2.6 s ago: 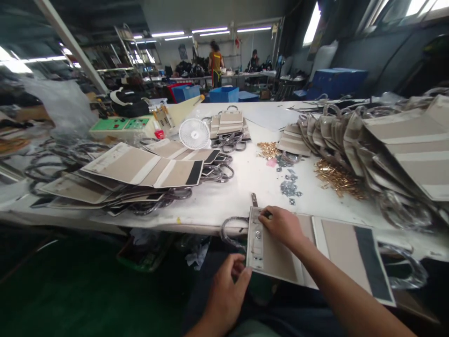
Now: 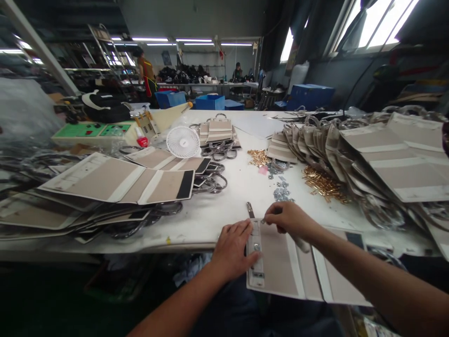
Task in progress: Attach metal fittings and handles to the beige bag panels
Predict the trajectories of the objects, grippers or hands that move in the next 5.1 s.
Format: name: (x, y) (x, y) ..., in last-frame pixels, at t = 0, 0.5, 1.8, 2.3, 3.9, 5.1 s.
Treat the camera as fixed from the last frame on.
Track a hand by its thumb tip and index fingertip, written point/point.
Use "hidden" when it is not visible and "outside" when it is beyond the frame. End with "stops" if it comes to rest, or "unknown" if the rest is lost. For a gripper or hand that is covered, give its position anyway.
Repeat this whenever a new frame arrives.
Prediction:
beige bag panel with handles: (310, 265) (311, 264) (306, 262) (307, 266) (321, 271) (314, 268)
metal hand tool: (300, 242) (288, 254) (293, 255) (285, 216) (250, 207) (276, 207)
left hand: (260, 254)/(255, 225) (258, 252)/(254, 224) (254, 226)/(250, 226) (256, 222)/(253, 224) (254, 221)/(251, 224) (253, 218)/(250, 223)
right hand: (268, 217)/(269, 219) (258, 222)/(260, 227) (260, 227)/(261, 229) (284, 190)/(287, 204) (235, 200)/(248, 215) (263, 195)/(273, 214)

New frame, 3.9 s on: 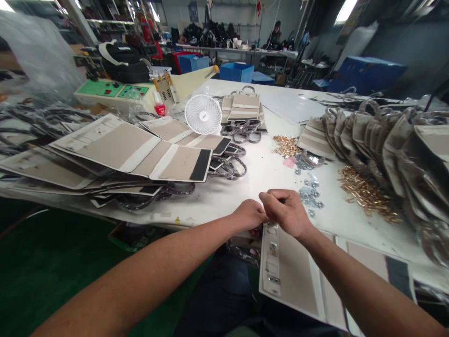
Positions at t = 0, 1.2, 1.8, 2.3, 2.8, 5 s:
beige bag panel with handles: (331, 281) (323, 274) (277, 237) (259, 159) (245, 103) (245, 103)
beige bag panel with handles: (132, 152) (132, 152) (132, 152) (136, 155) hidden (237, 327)
metal hand tool: (279, 208) (312, 215) hidden hidden hidden hidden
left hand: (272, 219)/(268, 221) (271, 216)/(267, 220) (301, 233)/(295, 231) (135, 173)/(131, 166) unknown
right hand: (259, 195)/(273, 217) (298, 196)/(305, 222) (335, 270)/(320, 250) unknown

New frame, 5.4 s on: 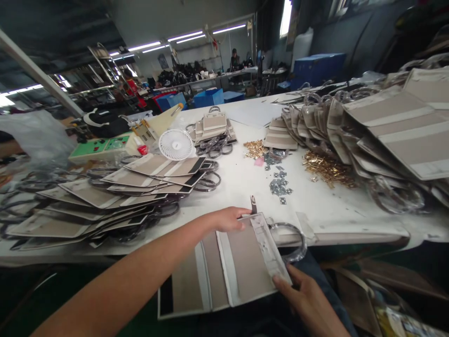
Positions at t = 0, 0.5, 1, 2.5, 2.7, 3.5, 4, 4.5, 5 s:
beige bag panel with handles: (221, 268) (219, 255) (213, 254) (208, 259) (207, 259) (205, 262) (204, 259) (206, 258) (204, 254)
small silver washer: hidden hidden hidden (284, 203) (270, 222) (266, 244) (266, 241) (268, 242) (261, 238)
left hand: (245, 230)/(256, 215) (247, 225)/(250, 211) (251, 234)/(255, 220) (257, 241)/(256, 222) stops
right hand: (273, 276)/(270, 270) (269, 232)/(264, 221) (264, 226)/(261, 215) (284, 205)/(285, 203) (270, 223)/(271, 223) (266, 241)/(264, 242) (265, 240)/(264, 240) (265, 239)/(267, 241) (265, 231)/(261, 232)

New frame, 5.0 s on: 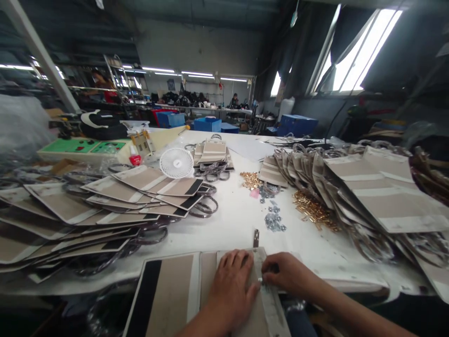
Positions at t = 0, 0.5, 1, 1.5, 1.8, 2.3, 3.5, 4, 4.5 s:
beige bag panel with handles: (207, 298) (207, 278) (208, 293) (208, 304) (208, 304) (207, 305) (212, 299) (215, 302) (216, 303)
metal hand tool: hidden (293, 214) (295, 216) (288, 281) (291, 282) (293, 286) (265, 247) (263, 241) (251, 243)
small silver backing plate: hidden (271, 199) (270, 204) (257, 252) (257, 254) (258, 255) (261, 258) stops
left hand: (257, 283)/(255, 257) (253, 286)/(253, 255) (259, 284)/(254, 255) (259, 286)/(254, 258) (259, 284)/(255, 258) (258, 282)/(258, 257) (258, 261)/(259, 258) (255, 253)/(248, 254) (258, 255)/(247, 253)
right hand: (268, 272)/(263, 273) (274, 203)/(270, 200) (270, 206)/(271, 207) (260, 254)/(261, 259) (261, 253)/(263, 260) (262, 256)/(263, 258) (272, 226)/(279, 244) (253, 225)/(261, 241) (238, 236)/(253, 253)

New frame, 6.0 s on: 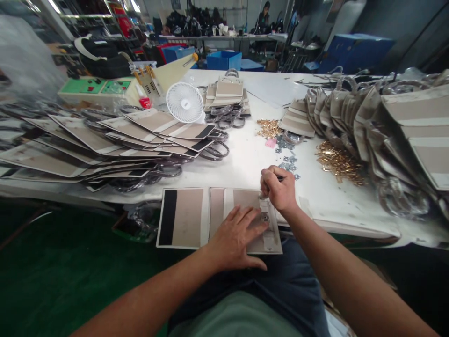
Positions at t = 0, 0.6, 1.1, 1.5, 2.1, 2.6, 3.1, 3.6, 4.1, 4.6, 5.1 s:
beige bag panel with handles: (219, 220) (217, 221) (217, 218) (217, 221) (217, 220) (217, 221) (216, 221) (215, 221) (218, 226) (247, 311) (260, 256)
metal hand tool: (273, 186) (271, 186) (273, 188) (271, 189) (282, 208) (269, 207) (260, 209) (274, 211) (344, 231) hidden (347, 228)
left hand: (267, 268)/(267, 223) (261, 258)/(267, 224) (256, 255)/(267, 224) (255, 255)/(268, 223) (256, 255)/(267, 224) (256, 256)/(267, 225) (255, 255)/(265, 225) (255, 256)/(265, 225) (210, 211)/(231, 192) (148, 233)/(202, 227) (209, 219)/(237, 208)
right hand: (263, 171)/(269, 187) (265, 167)/(274, 185) (270, 172)/(276, 192) (271, 171)/(278, 189) (303, 185)/(302, 197) (261, 188)/(270, 207) (248, 195)/(259, 212) (278, 191)/(287, 210) (324, 218)/(316, 211) unknown

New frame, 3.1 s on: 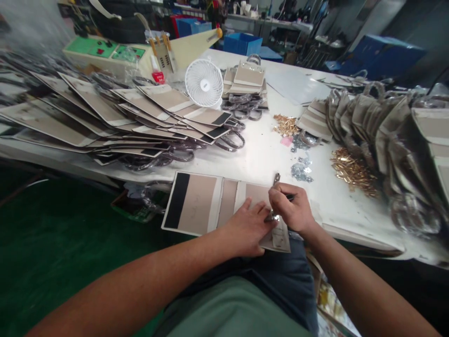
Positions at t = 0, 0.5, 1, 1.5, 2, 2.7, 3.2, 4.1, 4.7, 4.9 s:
beige bag panel with handles: (227, 211) (226, 211) (255, 217) (348, 320) (311, 255) (280, 221) (276, 240) (275, 262) (280, 267) (278, 265)
metal hand tool: (283, 205) (298, 209) (384, 240) hidden (403, 239) (326, 212) hidden hidden hidden hidden
left hand: (265, 249)/(278, 222) (264, 250)/(278, 221) (256, 200)/(273, 184) (216, 215)/(277, 217) (266, 209)/(291, 201) (264, 168)/(269, 171) (279, 188)/(288, 202) (310, 246)/(301, 244) (308, 252)/(292, 253) (310, 249)/(298, 248)
right hand: (271, 190)/(280, 208) (307, 190)/(311, 210) (368, 225)/(350, 216) unknown

